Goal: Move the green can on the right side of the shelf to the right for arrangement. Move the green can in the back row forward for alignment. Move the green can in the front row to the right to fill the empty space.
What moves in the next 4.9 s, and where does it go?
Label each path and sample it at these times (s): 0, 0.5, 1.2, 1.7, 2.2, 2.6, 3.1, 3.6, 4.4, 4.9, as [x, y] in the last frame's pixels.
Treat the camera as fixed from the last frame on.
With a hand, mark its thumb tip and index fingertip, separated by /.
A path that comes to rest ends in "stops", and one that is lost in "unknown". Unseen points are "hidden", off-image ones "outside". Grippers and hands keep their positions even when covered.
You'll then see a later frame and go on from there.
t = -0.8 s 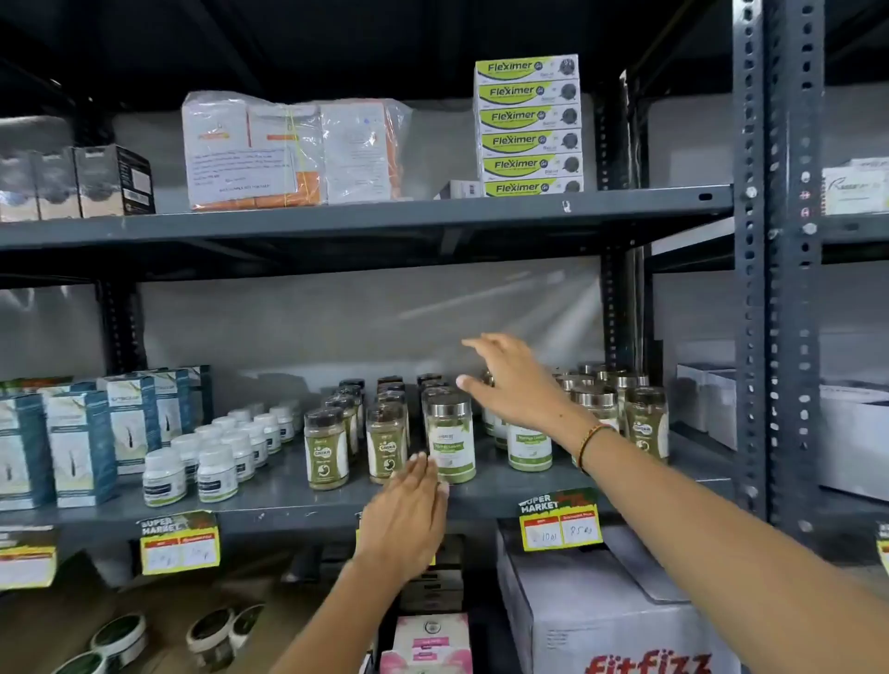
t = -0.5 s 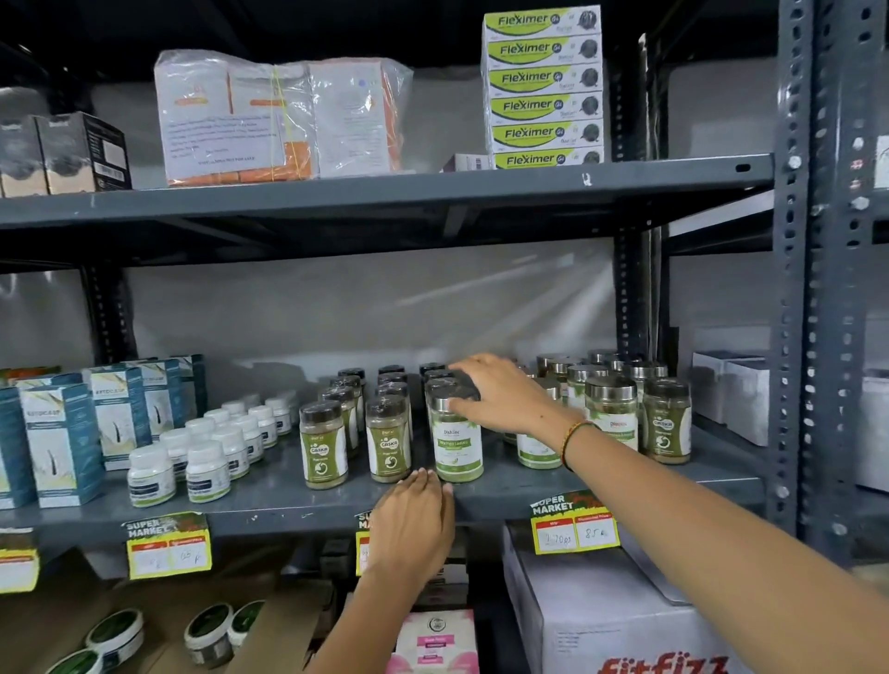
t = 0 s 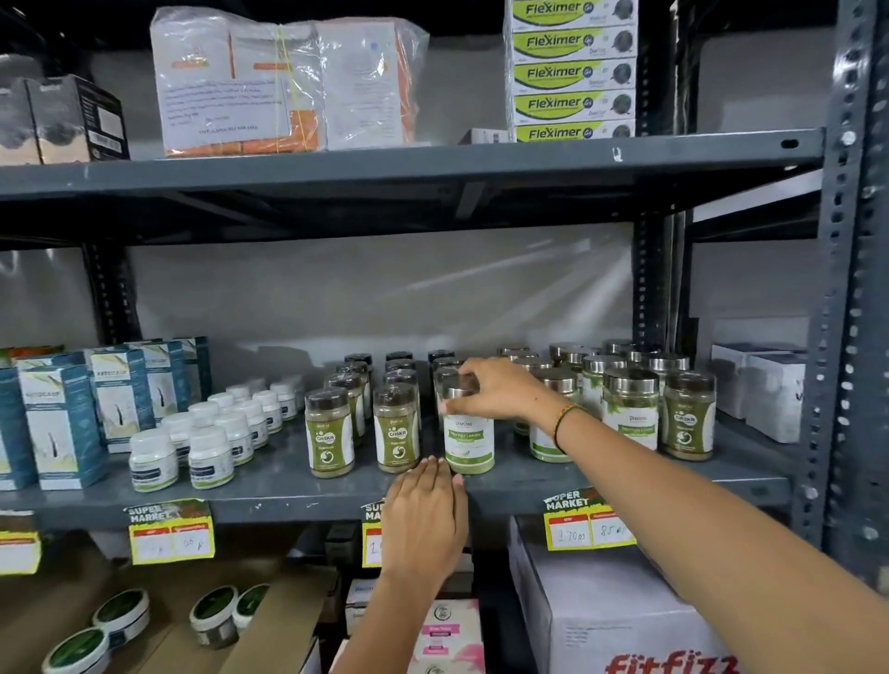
silver-lidded jar with green and white label: [468, 425] [544, 424] [755, 426] [745, 428] stops
dark-lidded jar with olive green label: [689, 416] [689, 416] [689, 416] [689, 416] [685, 413] [686, 404] [606, 299] [476, 402] [460, 418] [461, 421]
right hand: [441, 407]/[465, 384] [521, 384]/[537, 350] [707, 399]/[757, 383] [706, 406]/[744, 379] [669, 390]/[674, 360] [671, 392]/[667, 361] [593, 306]/[589, 263] [469, 395]/[464, 361] [444, 406]/[448, 367] [626, 340]/[637, 333]

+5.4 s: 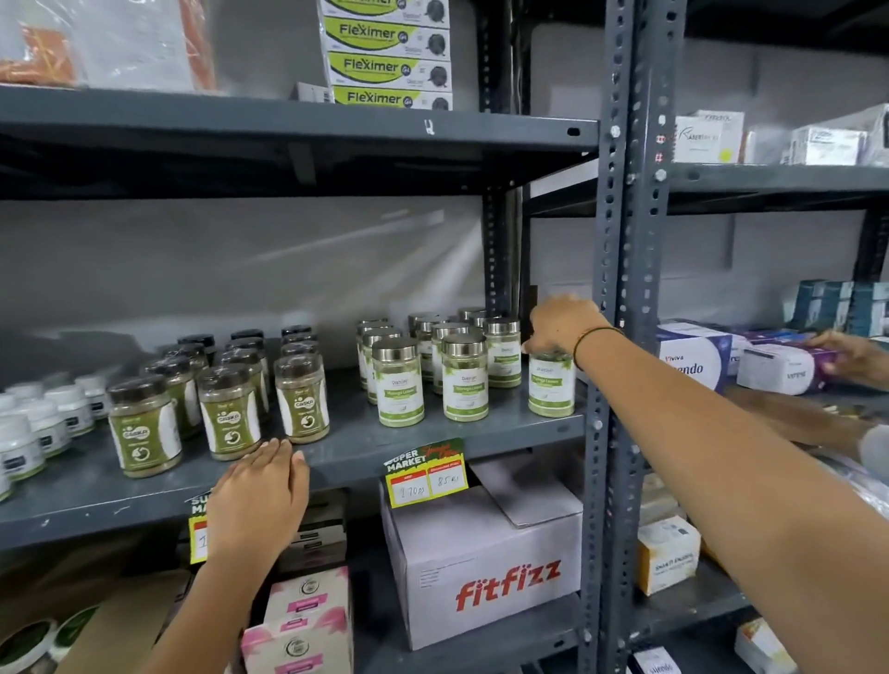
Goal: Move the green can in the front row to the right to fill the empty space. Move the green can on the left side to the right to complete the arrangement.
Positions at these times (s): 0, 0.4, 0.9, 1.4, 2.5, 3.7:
silver-lidded jar with green and white label: [551, 378] [534, 373] [529, 373] stops
right hand: [524, 345]/[547, 330] [511, 350]/[521, 335] [510, 350]/[508, 328] [446, 361]/[453, 335] [316, 359]/[316, 321] [278, 379]/[294, 341]

